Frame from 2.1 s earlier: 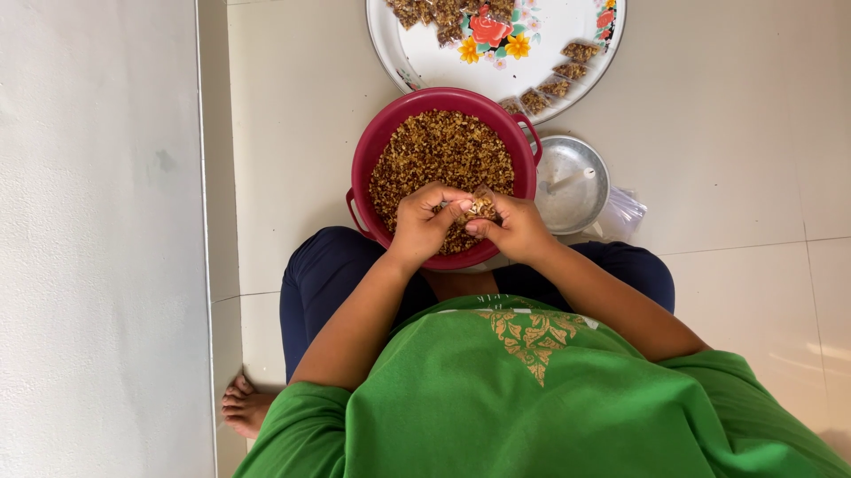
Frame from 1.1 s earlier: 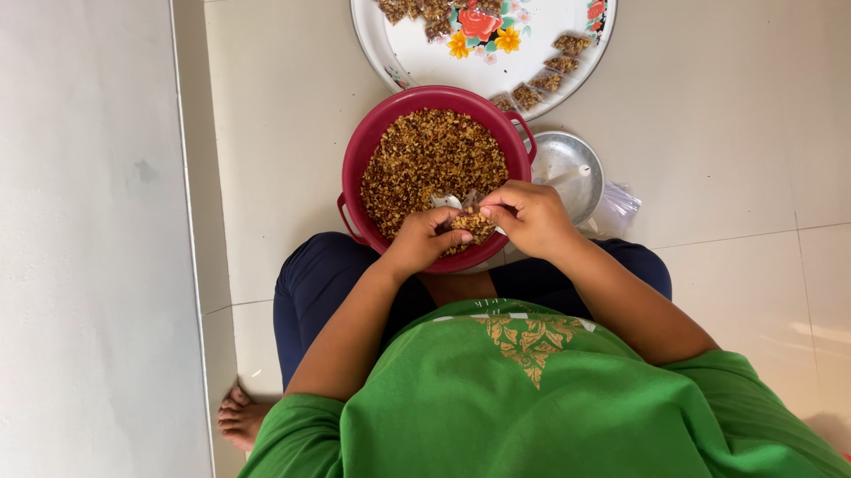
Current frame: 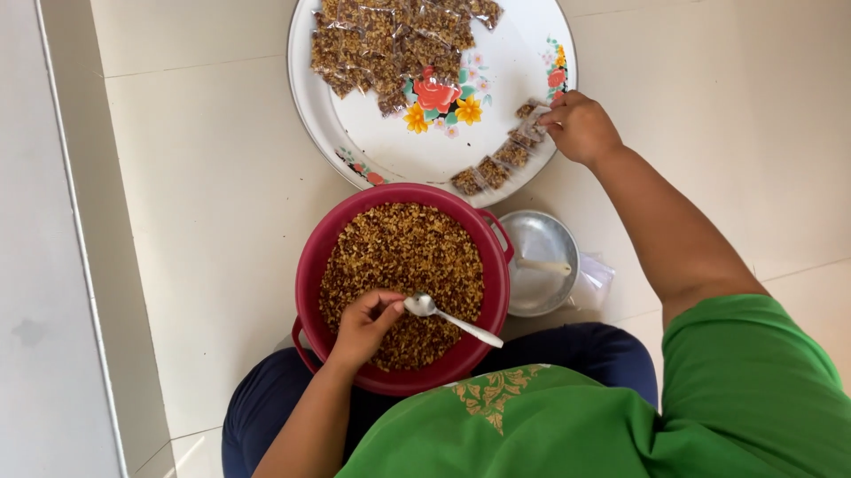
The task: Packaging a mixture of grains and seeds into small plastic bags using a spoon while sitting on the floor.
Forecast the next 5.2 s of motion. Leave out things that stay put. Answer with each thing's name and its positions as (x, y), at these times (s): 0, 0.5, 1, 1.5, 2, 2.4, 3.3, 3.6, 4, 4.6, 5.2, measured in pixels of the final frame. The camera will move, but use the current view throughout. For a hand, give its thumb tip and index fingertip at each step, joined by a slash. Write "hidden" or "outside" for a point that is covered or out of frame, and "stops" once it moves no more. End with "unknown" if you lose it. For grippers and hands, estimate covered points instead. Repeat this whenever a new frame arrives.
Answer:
small plastic bag of grain mix: (536, 122) (524, 123) (515, 123) stops
small clear plastic bag: hidden hidden hidden hidden hidden (587, 269) (568, 302) (447, 317) (439, 308) (439, 298) (441, 324)
stack of empty plastic bags: (592, 281) (592, 281) (592, 281) (592, 281) (585, 295) (592, 304) stops
left hand: (401, 302)/(405, 297) (406, 306)/(409, 300) (406, 309)/(409, 305) (413, 305)/(414, 301) (409, 310)/(411, 306) (406, 307)/(407, 304) (463, 361)/(444, 306) (436, 326)/(436, 316) (427, 310)/(421, 289) (414, 306)/(417, 300) (439, 338)/(437, 321)
right hand: (551, 126)/(544, 120) (550, 138)/(536, 132) (609, 225)/(615, 216) (572, 283)/(581, 273) (591, 281)/(599, 270) (607, 276)/(604, 271) (558, 298)/(552, 295) (456, 324)/(456, 299) (448, 310)/(447, 306) (464, 295)/(462, 298) (448, 327)/(432, 308)

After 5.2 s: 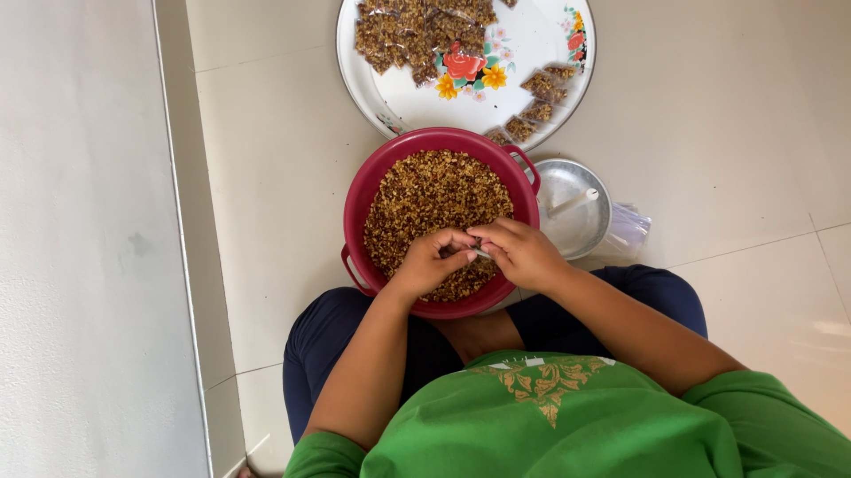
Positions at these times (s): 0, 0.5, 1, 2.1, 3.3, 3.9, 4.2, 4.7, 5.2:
left hand: (477, 260)/(476, 245) (454, 236)/(455, 226) (444, 228)/(448, 225) (451, 230)/(452, 230) (464, 242)/(472, 243) (461, 238)/(467, 239) stops

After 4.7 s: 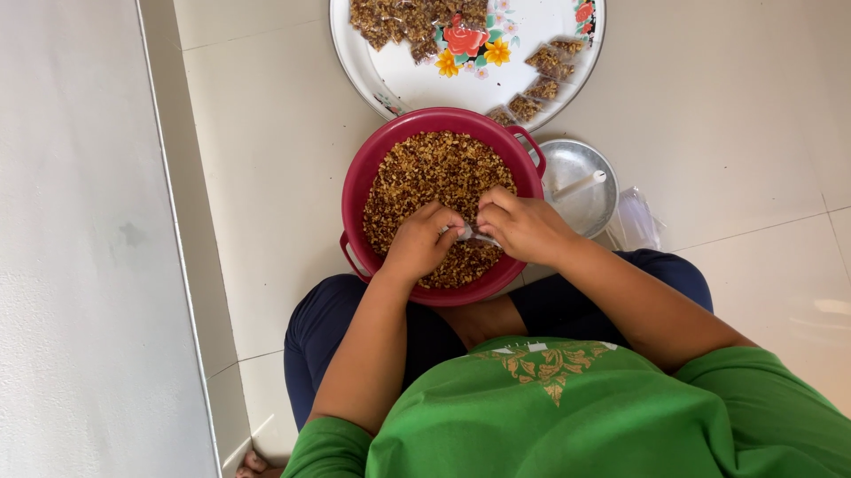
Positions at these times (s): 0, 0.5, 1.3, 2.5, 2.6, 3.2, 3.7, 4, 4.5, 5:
small clear plastic bag: (469, 231) (469, 229) (457, 226) (456, 231) (454, 231) (455, 223) (446, 216) (445, 216) (443, 213) (449, 217)
metal spoon: (485, 239) (485, 239) (485, 239) hidden hidden (495, 241) (482, 208) (484, 202) (511, 201) (546, 152)
left hand: (460, 230)/(461, 225) (459, 224)/(464, 225) (466, 237)/(464, 198) (482, 240)/(480, 215) (482, 240)/(478, 216) (478, 233)/(472, 212) (469, 224)/(461, 205) (467, 224)/(459, 205) (466, 222)/(458, 203) (469, 231)/(463, 210)
right hand: (478, 226)/(488, 223) (480, 221)/(480, 218) (474, 224)/(466, 223) (464, 243)/(463, 224) (464, 244)/(462, 223) (520, 256)/(528, 236) (484, 202)/(479, 195) (491, 191)/(481, 199) (535, 172)/(524, 183) (586, 112)/(574, 125)

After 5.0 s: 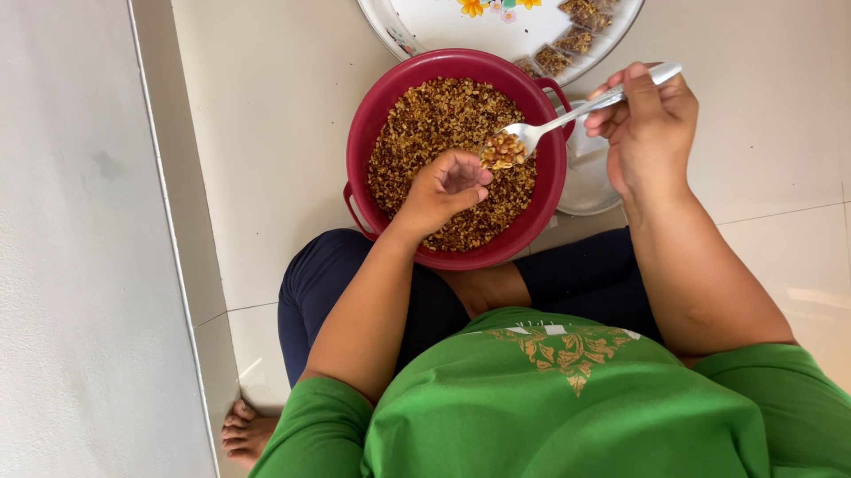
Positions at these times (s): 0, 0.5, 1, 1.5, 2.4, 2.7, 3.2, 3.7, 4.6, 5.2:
small clear plastic bag: (464, 177) (468, 181) (473, 186) (474, 187) (473, 187) (475, 182) (477, 174) (472, 167) (464, 157) (480, 179)
metal spoon: (580, 112) (562, 113) (562, 110) (559, 107) (517, 142) (500, 157) (608, 121) (541, 196) (533, 195) (608, 105)
left hand: (484, 194)/(480, 170) (486, 202)/(470, 185) (489, 207)/(469, 199) (490, 208)/(469, 200) (489, 208)/(497, 182) (485, 202)/(487, 158) (485, 193)/(491, 165) (484, 182)/(485, 155) (478, 175)/(479, 149) (488, 197)/(493, 174)
right hand: (636, 66)/(620, 82) (606, 66)/(593, 83) (601, 64)/(590, 81) (592, 62)/(584, 80) (536, 116)/(525, 125) (516, 140)/(502, 150) (662, 121)/(641, 126) (578, 188)/(565, 189) (570, 173)/(559, 179) (674, 61)/(659, 74)

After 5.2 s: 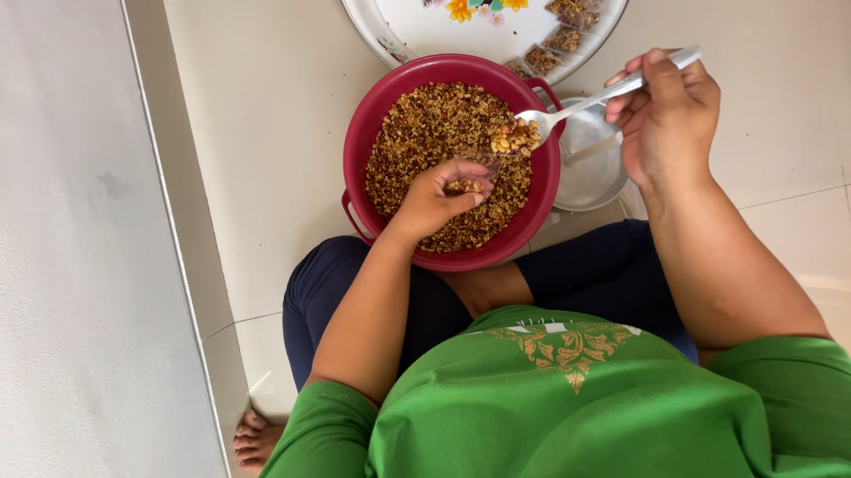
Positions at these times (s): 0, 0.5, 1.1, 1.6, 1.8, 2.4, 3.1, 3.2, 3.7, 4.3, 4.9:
small clear plastic bag: (472, 179) (478, 186) (480, 190) (482, 190) (482, 190) (481, 189) (480, 185) (480, 183) (483, 181) (475, 177) (466, 162)
metal spoon: (593, 100) (575, 95) (574, 93) (571, 94) (570, 92) (568, 94) (551, 109) (529, 127) (515, 162) (541, 142) (510, 168)
left hand: (482, 197)/(485, 174) (485, 205)/(492, 180) (488, 211)/(497, 185) (489, 213)/(498, 186) (489, 212)/(498, 185) (490, 212)/(498, 186) (488, 208)/(495, 180) (487, 206)/(495, 178) (486, 201)/(490, 174) (482, 196)/(488, 166) (474, 178)/(476, 147)
right hand: (654, 53)/(641, 67) (619, 40)/(606, 61) (611, 40)/(599, 58) (606, 42)/(595, 59) (605, 40)/(594, 58) (602, 41)/(591, 58) (578, 79)/(566, 88) (557, 112)/(541, 115) (530, 150)/(517, 156) (593, 144)/(569, 141) (533, 163)/(519, 164)

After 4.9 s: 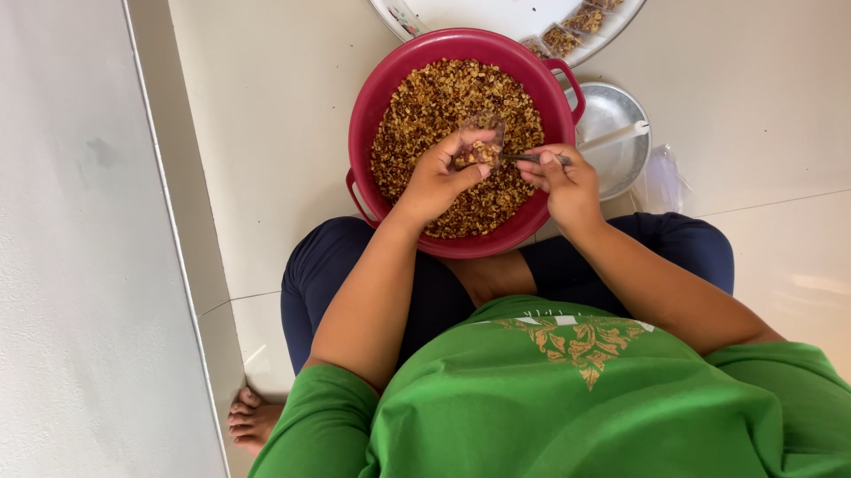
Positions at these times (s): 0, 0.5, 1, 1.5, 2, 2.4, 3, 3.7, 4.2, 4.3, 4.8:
small clear plastic bag: (480, 149) (480, 149) (482, 146) (491, 158) (498, 164) (499, 167) (498, 170) (498, 169) (493, 170) (492, 168) (482, 145)
metal spoon: (524, 157) (503, 188) (543, 164) (641, 109) (643, 94) (637, 91) (632, 91) (627, 92) (602, 114) (598, 123) (561, 146)
left hand: (488, 166)/(492, 133) (488, 166)/(491, 134) (477, 164)/(476, 132) (491, 179)/(496, 150) (496, 186)/(505, 158) (498, 190)/(508, 161) (497, 192)/(508, 162) (497, 192)/(503, 163) (498, 194)/(503, 162) (497, 194)/(501, 154) (490, 167)/(489, 130)
right hand: (549, 153)/(534, 153) (529, 174)/(516, 179) (583, 140)/(570, 147) (710, 80)/(689, 88) (719, 42)/(695, 58) (707, 31)/(687, 49) (694, 34)/(681, 50) (687, 35)/(677, 55) (656, 88)/(640, 92) (662, 108)/(642, 104) (604, 132)/(587, 138)

